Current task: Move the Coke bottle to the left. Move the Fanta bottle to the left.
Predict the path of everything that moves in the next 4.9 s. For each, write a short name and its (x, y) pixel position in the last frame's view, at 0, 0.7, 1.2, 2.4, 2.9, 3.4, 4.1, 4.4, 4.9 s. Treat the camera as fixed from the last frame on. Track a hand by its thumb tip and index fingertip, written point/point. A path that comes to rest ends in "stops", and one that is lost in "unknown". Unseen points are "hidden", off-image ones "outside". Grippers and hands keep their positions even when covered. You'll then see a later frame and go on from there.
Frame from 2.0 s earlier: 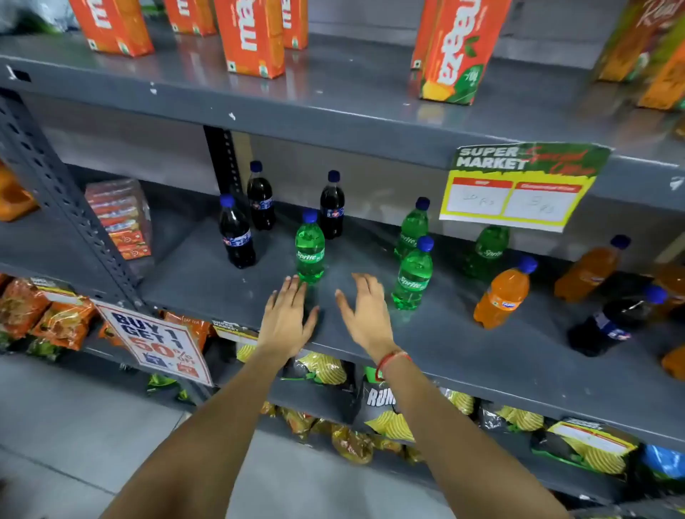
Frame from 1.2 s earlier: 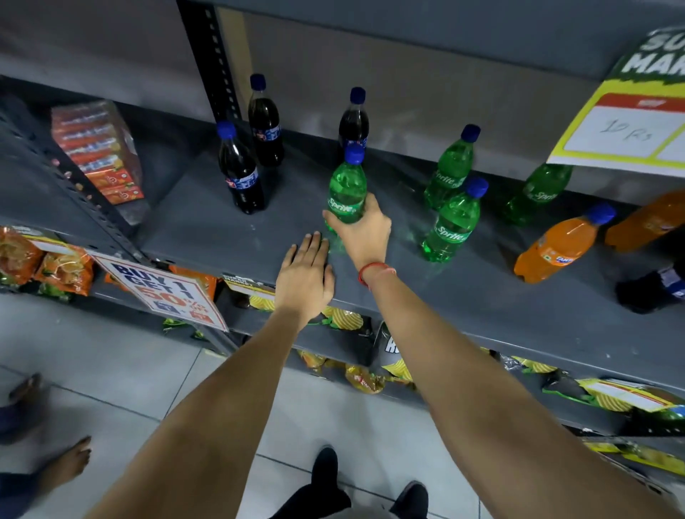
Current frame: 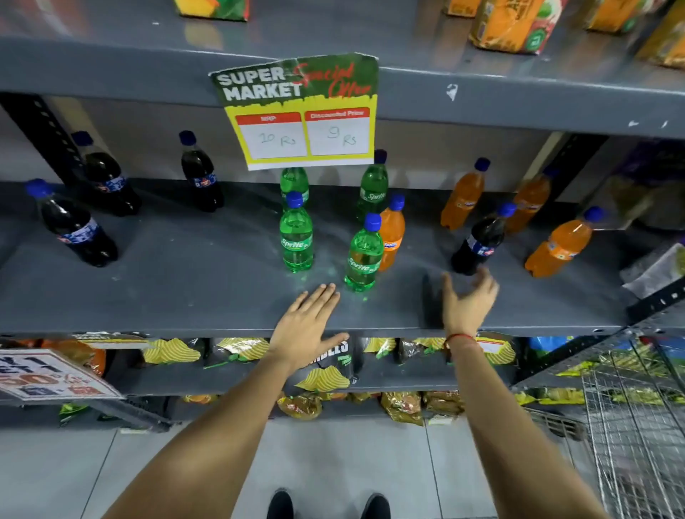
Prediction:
dark cola bottle: (481, 242) (441, 278) (253, 255) (180, 228) stops
orange Fanta bottle: (392, 232) (392, 232) (392, 232) (392, 232) (392, 232) (392, 232) (391, 230) (414, 240) (484, 243)
left hand: (348, 332)/(334, 289) (347, 333)/(334, 291) (212, 309)/(202, 283) (201, 333)/(174, 282) (197, 326)/(183, 282) (333, 331)/(322, 289) (358, 333)/(337, 283) stops
right hand: (441, 273)/(474, 268) (412, 291)/(434, 283) (235, 278)/(259, 259) (179, 263)/(198, 238) (203, 260)/(221, 245) (368, 296)/(374, 292) (376, 257)/(389, 249) (397, 262)/(412, 254) (462, 264)/(478, 253)

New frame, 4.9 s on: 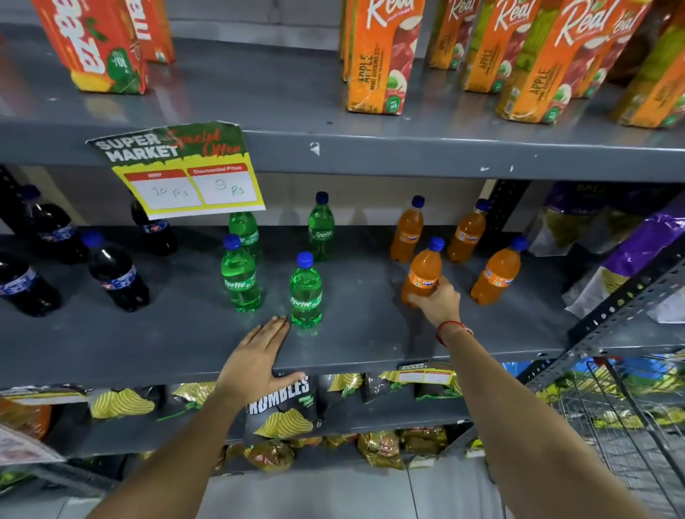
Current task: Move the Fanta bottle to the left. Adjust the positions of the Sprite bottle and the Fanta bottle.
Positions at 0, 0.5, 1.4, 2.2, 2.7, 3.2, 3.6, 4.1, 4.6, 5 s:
green Sprite bottle: (306, 292) (306, 292) (306, 292) (332, 273) stops
orange Fanta bottle: (423, 274) (427, 270) (432, 272) (432, 272) (432, 272) (432, 272) (432, 272) (433, 274) (435, 283) (435, 283)
left hand: (306, 372)/(284, 325) (306, 372)/(285, 326) (304, 373)/(285, 323) (304, 368)/(286, 321) (304, 369)/(285, 323) (305, 368)/(287, 320) (305, 369)/(285, 322) (305, 368)/(285, 324) (295, 365)/(279, 321) (173, 344)/(155, 326)
right hand: (406, 295)/(422, 284) (405, 288)/(428, 290) (295, 321)/(328, 303) (322, 300)/(332, 285) (312, 300)/(344, 283) (316, 298)/(333, 289) (375, 294)/(399, 292) (412, 292)/(435, 290) (400, 297)/(429, 295) (200, 323)/(214, 309)

